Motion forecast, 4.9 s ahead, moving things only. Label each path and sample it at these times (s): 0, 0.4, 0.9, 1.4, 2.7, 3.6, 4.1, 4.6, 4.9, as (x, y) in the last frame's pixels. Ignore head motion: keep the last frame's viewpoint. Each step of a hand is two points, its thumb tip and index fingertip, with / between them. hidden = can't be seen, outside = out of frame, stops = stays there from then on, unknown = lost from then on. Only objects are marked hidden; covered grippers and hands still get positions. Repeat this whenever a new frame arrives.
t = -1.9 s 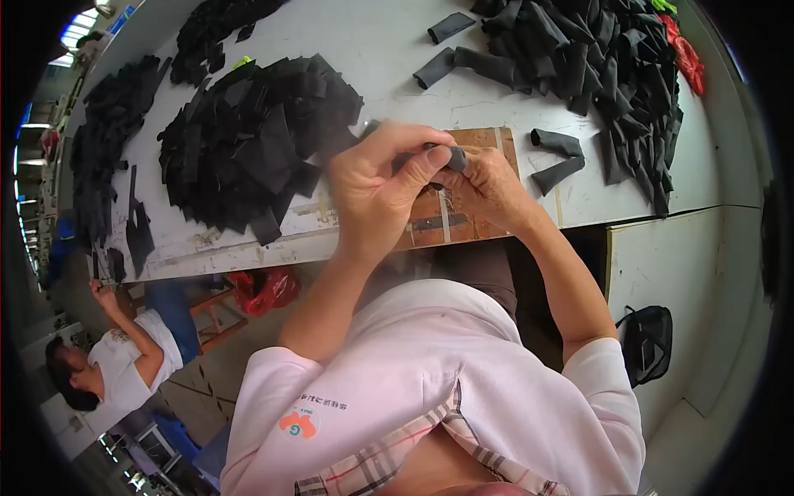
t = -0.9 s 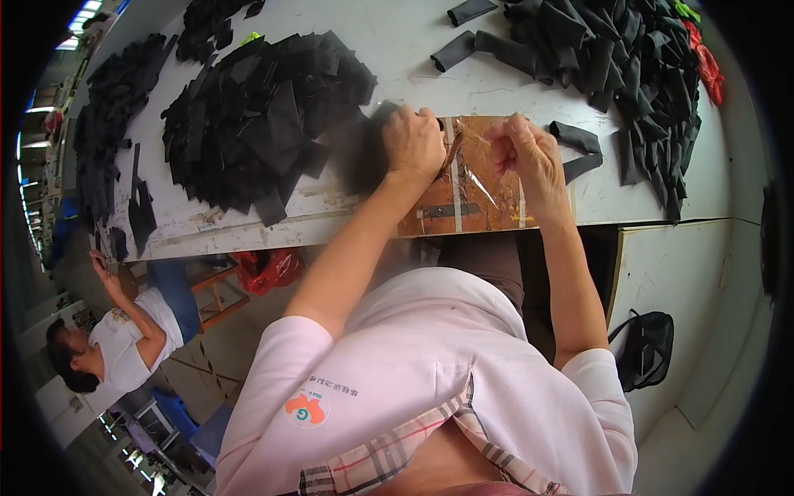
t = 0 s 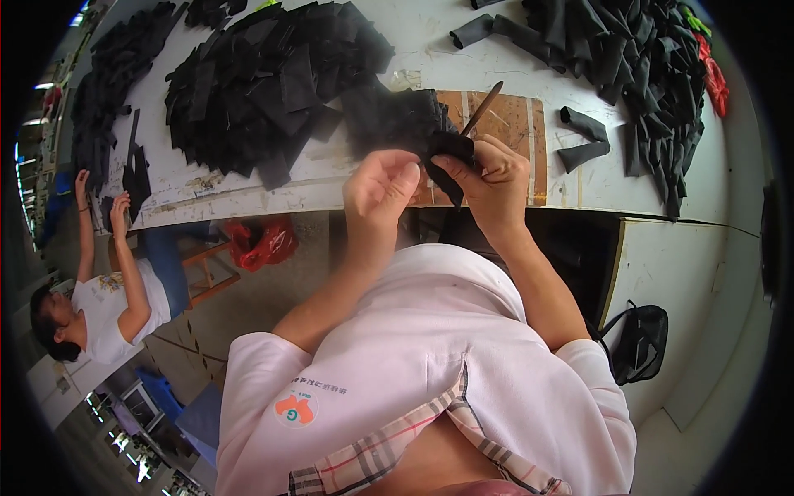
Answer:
black fabric sleeve: (445, 161) (448, 165) (445, 162) (438, 168) (471, 147) (486, 145) (532, 152) (474, 91) (475, 115)
left hand: (407, 165)/(412, 156) (435, 161)/(437, 174) (425, 166)/(432, 166) (439, 175)/(437, 173) (465, 173)/(460, 139) (469, 140)/(483, 118) (509, 140)/(536, 99) (440, 77)/(466, 59) (452, 111)/(460, 92)
right hand: (447, 162)/(461, 163) (466, 175)/(461, 155) (457, 184)/(456, 167) (448, 176)/(451, 167) (487, 149)/(481, 156) (508, 141)/(516, 144) (562, 112)/(538, 106) (492, 77)/(491, 104) (484, 95)/(477, 120)

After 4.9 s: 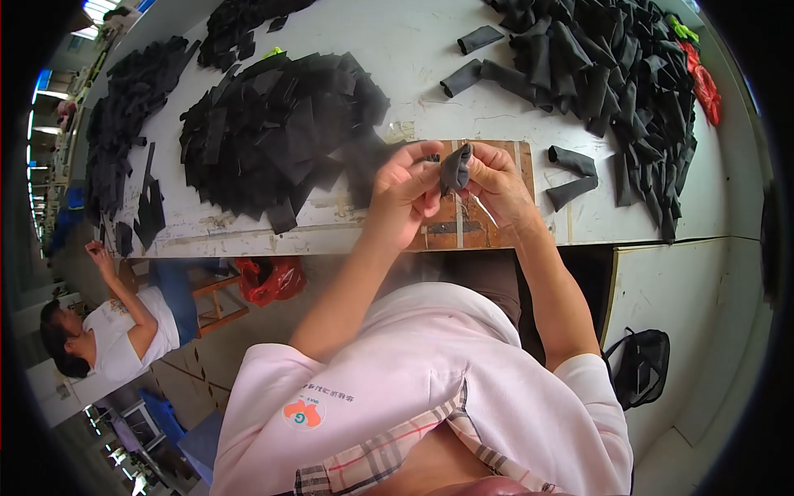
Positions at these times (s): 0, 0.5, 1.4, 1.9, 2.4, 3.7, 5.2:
black fabric sleeve: (455, 170) (430, 162) (465, 168) (468, 172) (439, 168) (367, 161) (367, 161)
black fabric sleeve: hidden hidden hidden hidden hidden (410, 197) (437, 219)
left hand: (434, 168)/(445, 146) (426, 178)/(422, 168) (483, 165)/(474, 154) (458, 158)/(466, 147) (407, 145)/(423, 142) (387, 212)/(393, 205) (416, 215)/(415, 209)
right hand: (465, 149)/(460, 172) (442, 204)/(467, 177) (453, 192)/(458, 192) (448, 193)/(457, 189) (446, 197)/(460, 194) (423, 206)/(422, 203) (418, 237)/(426, 236)

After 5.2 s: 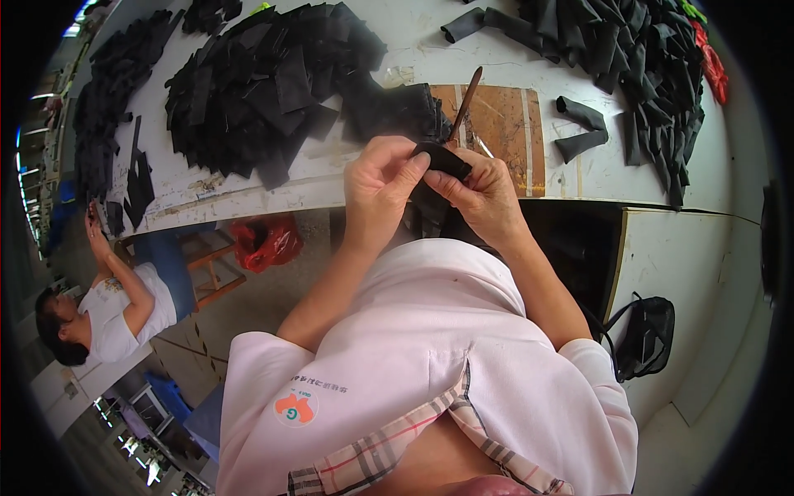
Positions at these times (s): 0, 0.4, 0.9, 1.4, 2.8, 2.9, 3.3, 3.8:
black fabric sleeve: (443, 161) (438, 166) (437, 160) (433, 172) (445, 151) (441, 155) (452, 143) (476, 96)
left hand: (420, 156)/(419, 151) (409, 159)/(418, 166) (418, 174)/(422, 175) (431, 172)/(429, 169) (433, 150)/(433, 135) (430, 154)/(429, 142) (441, 159)/(457, 108) (464, 97)/(455, 64)
right hand: (422, 182)/(431, 181) (443, 177)/(453, 172) (446, 189)/(447, 179) (435, 172)/(440, 171) (464, 146)/(461, 164) (460, 145)/(457, 166) (488, 119)/(476, 136) (488, 69)/(480, 99)

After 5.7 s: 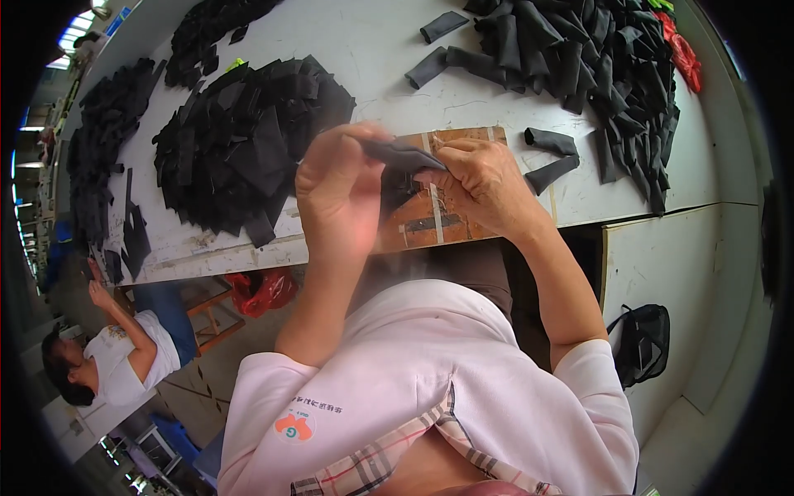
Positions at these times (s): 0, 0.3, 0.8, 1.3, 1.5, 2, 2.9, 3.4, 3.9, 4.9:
black fabric sleeve: (402, 156) (403, 170) (331, 149) (331, 157) stops
black fabric sleeve: hidden hidden hidden (370, 206) (384, 199) (397, 200) (399, 208) (373, 226) (371, 229) (391, 211)
left hand: (366, 153)/(381, 137) (366, 155)/(380, 146) (364, 172)/(346, 160) (342, 200)/(336, 195) (363, 234)/(366, 230) (362, 233)/(351, 219) (363, 239)/(366, 230) (361, 236)/(357, 230) (354, 227)/(348, 214) (388, 212)/(384, 190)
right hand: (415, 190)/(446, 183) (414, 199)/(440, 193) (469, 132)/(449, 160) (383, 191)/(382, 219) (368, 190)/(373, 194) (392, 193)/(397, 189) (403, 188)/(395, 194) (378, 238)/(389, 222) (384, 224)/(386, 223) (409, 202)/(416, 212)

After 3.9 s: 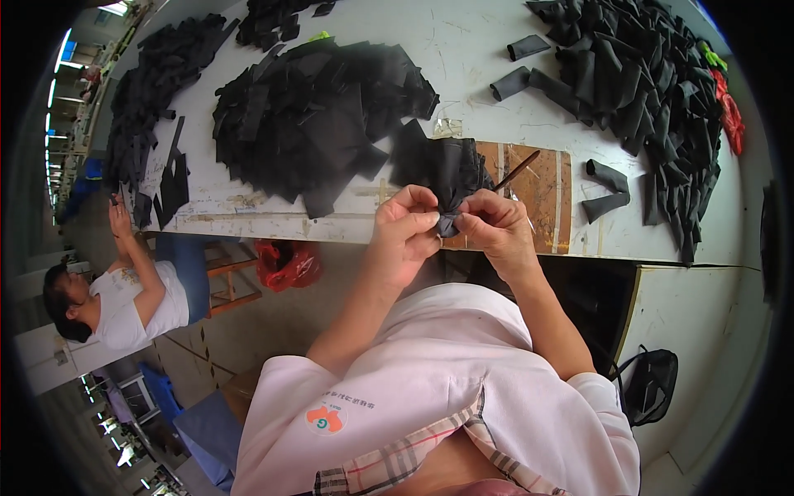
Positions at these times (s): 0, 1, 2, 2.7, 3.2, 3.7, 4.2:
black fabric sleeve: (448, 221) (482, 206) (510, 163) (506, 160) (508, 180) (513, 168) (512, 164)
left hand: (433, 215)/(429, 201) (477, 207)/(477, 185) (485, 143)/(506, 132) (482, 149)/(501, 129) (494, 178)/(494, 152) (508, 162)/(500, 129) (506, 168)/(508, 155)
right hand: (460, 219)/(461, 218) (501, 201)/(502, 213) (535, 142)/(523, 169) (521, 144)/(513, 169) (521, 151)/(513, 175) (525, 140)/(516, 163) (501, 188)/(511, 177)

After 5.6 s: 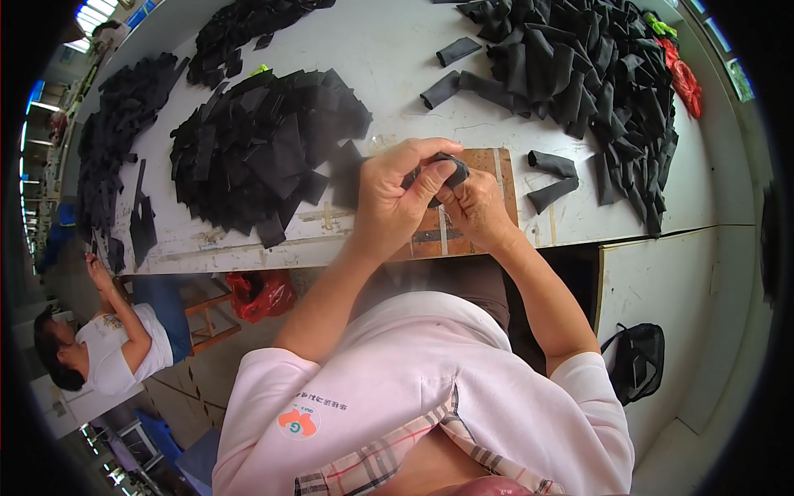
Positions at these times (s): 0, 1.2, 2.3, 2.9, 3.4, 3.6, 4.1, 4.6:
black fabric sleeve: (448, 170) (347, 164) (350, 183) stops
black fabric sleeve: hidden hidden (393, 236) (424, 267) (428, 210) (410, 223) (405, 232) (389, 327)
left hand: (454, 168)/(452, 167) (364, 169)/(337, 161) (373, 215)/(378, 199) (398, 234)/(407, 227) (411, 234)/(409, 230) (397, 228)/(392, 220) (396, 231)/(397, 211) (361, 347)/(417, 296)
right hand: (428, 193)/(433, 184) (469, 163)/(455, 189) (404, 219)/(409, 220) (423, 257)/(431, 251) (410, 242)/(419, 228) (419, 229)/(419, 223) (419, 226)/(420, 236) (416, 278)/(416, 285)

